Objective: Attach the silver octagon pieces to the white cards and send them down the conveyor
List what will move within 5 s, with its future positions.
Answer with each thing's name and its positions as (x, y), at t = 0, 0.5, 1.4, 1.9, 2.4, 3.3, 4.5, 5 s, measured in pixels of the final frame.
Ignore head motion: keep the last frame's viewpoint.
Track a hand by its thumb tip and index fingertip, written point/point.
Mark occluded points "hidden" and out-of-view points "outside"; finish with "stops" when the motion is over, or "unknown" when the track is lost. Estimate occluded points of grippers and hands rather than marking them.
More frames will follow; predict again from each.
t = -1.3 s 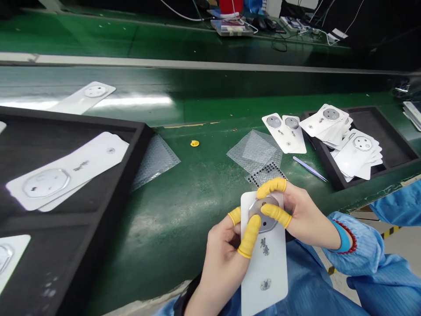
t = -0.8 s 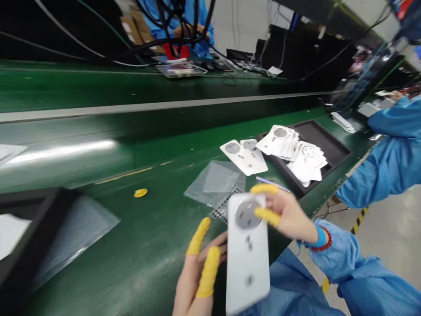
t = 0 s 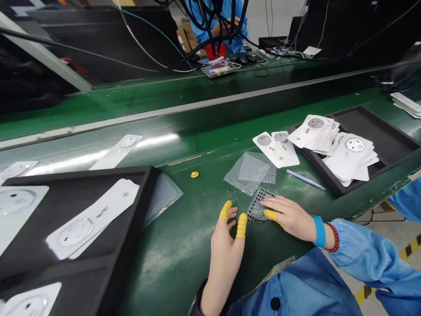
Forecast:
white card with silver octagon: (117, 153) (117, 153) (117, 153) (116, 142) (129, 136) (270, 283) (280, 292) (272, 289)
clear sheet of black dot stickers: (261, 205) (261, 226) (247, 236) (237, 229) stops
left hand: (244, 218)/(239, 210) (261, 217)/(246, 204) (244, 215)/(244, 216) (156, 139)/(151, 137) (154, 128)/(151, 130) (284, 257)/(275, 249) (302, 286)/(285, 250) (279, 273)/(273, 248)
right hand: (272, 219)/(261, 219) (275, 234)/(268, 228) (258, 223)/(249, 228) unknown

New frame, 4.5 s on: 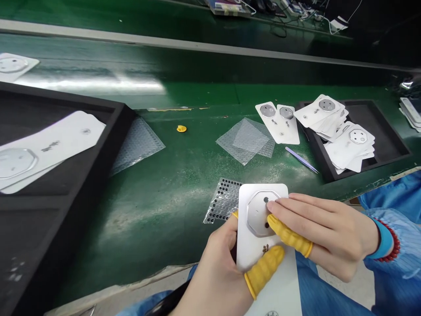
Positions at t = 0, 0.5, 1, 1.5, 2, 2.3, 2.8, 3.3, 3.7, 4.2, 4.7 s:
white card with silver octagon: (268, 255) (261, 251) (254, 256) (234, 246) (233, 224) (233, 224) (233, 224) (233, 224) (199, 205) (241, 232) (250, 237)
clear sheet of black dot stickers: (222, 201) (222, 201) (222, 201) (222, 201) (243, 205) (244, 194) (243, 200) (243, 203) (241, 195) (236, 191) (227, 185)
left hand: (290, 251)/(278, 218) (273, 237)/(264, 215) (275, 238)/(260, 234) (236, 222)/(229, 221) (213, 205)/(217, 219) (238, 194)/(238, 199) (231, 200)/(230, 203) (232, 199)/(229, 203) (204, 192)/(198, 182) (249, 231)/(240, 199) (254, 239)/(250, 240)
right hand: (303, 245)/(275, 230) (296, 219)/(279, 200) (281, 219)/(271, 196) (255, 213)/(249, 182) (267, 196)/(247, 198) (252, 202)/(244, 196) (236, 202)/(239, 208) (235, 199)/(237, 204) (255, 192)/(247, 198) (237, 206)/(229, 209) (243, 211)/(242, 181)

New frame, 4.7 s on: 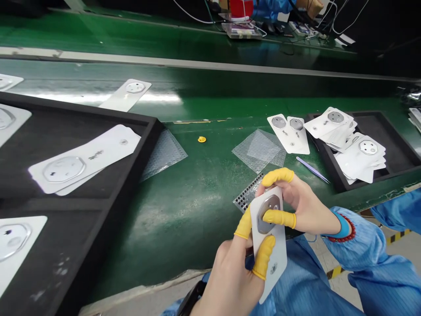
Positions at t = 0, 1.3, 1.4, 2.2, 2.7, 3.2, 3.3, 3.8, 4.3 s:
white card with silver octagon: (270, 243) (262, 203) (281, 189) (340, 147) stops
clear sheet of black dot stickers: (250, 193) hidden hidden hidden (266, 208) (282, 212) (270, 215) (270, 194) (263, 203)
right hand: (264, 218)/(263, 190) (256, 205)/(248, 187) unknown

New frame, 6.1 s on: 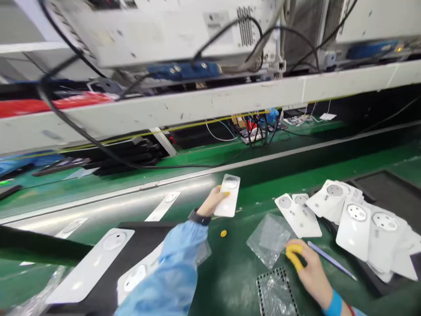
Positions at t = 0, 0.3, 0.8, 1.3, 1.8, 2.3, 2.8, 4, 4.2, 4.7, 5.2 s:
white card with silver octagon: (228, 195) (266, 277) (273, 289) (276, 294) (276, 307) outside (219, 313) (276, 310) (276, 310) (276, 310) (259, 307)
clear sheet of black dot stickers: (276, 293) (276, 293) (276, 293) (276, 293) (276, 293) (278, 291) (279, 289) (278, 282) (278, 283) (278, 278) (263, 252)
left hand: (237, 193)/(236, 191) (268, 279)/(261, 260) outside/(275, 295) outside/(281, 303) outside/(281, 292) (279, 295)/(273, 288) (222, 288)/(219, 272) (270, 287)/(272, 292) (274, 292)/(274, 302) (266, 282)/(268, 287) (262, 303)/(235, 265)
right hand: (288, 251)/(286, 254) (280, 262)/(275, 263) (281, 279)/(276, 280) (281, 286)/(285, 244) (280, 286)/(279, 246) (275, 289)/(267, 254) (299, 300)/(285, 292) (283, 291)/(275, 299) (282, 293)/(278, 307) (287, 290)/(277, 292) (282, 269)/(284, 271)

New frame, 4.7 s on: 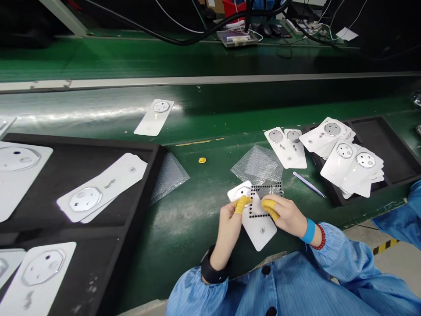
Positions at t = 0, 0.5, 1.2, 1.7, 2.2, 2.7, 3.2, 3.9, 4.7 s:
white card with silver octagon: (253, 216) (254, 226) (269, 234) (271, 233) (272, 234) (279, 248) (280, 248) (274, 250) (346, 158)
clear sheet of black dot stickers: (266, 200) (258, 182) stops
left hand: (250, 202)/(251, 205) (253, 221)/(218, 190) (272, 235)/(274, 229) (271, 240)/(276, 232) (266, 243)/(272, 238) (278, 236)/(273, 251) (277, 244)/(282, 250) (274, 220)/(273, 214) (234, 201)/(231, 193)
right hand: (269, 207)/(259, 208) (270, 193)/(270, 195) (272, 216)/(267, 219) (272, 226)/(281, 201) (269, 226)/(271, 204) (272, 224)/(272, 195) (273, 227)/(267, 193) (274, 213)/(264, 196) (363, 137)/(368, 130)

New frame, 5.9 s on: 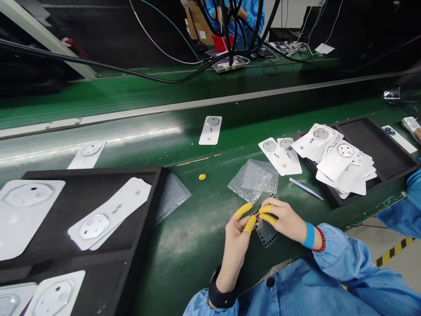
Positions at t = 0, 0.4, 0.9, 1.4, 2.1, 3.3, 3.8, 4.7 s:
white card with silver octagon: (210, 130) (210, 130) (216, 125) (230, 147) (271, 209) (278, 209) (278, 211) (257, 214)
left hand: (260, 216)/(251, 207) (250, 217)/(244, 207) (224, 136)/(219, 133) unknown
right hand: (261, 215)/(258, 218) (265, 221)/(255, 224) (266, 215)/(269, 220) (269, 205)/(270, 210) (276, 206)/(275, 206) (284, 211)/(302, 188) (282, 210)/(299, 185) (279, 209)/(281, 182)

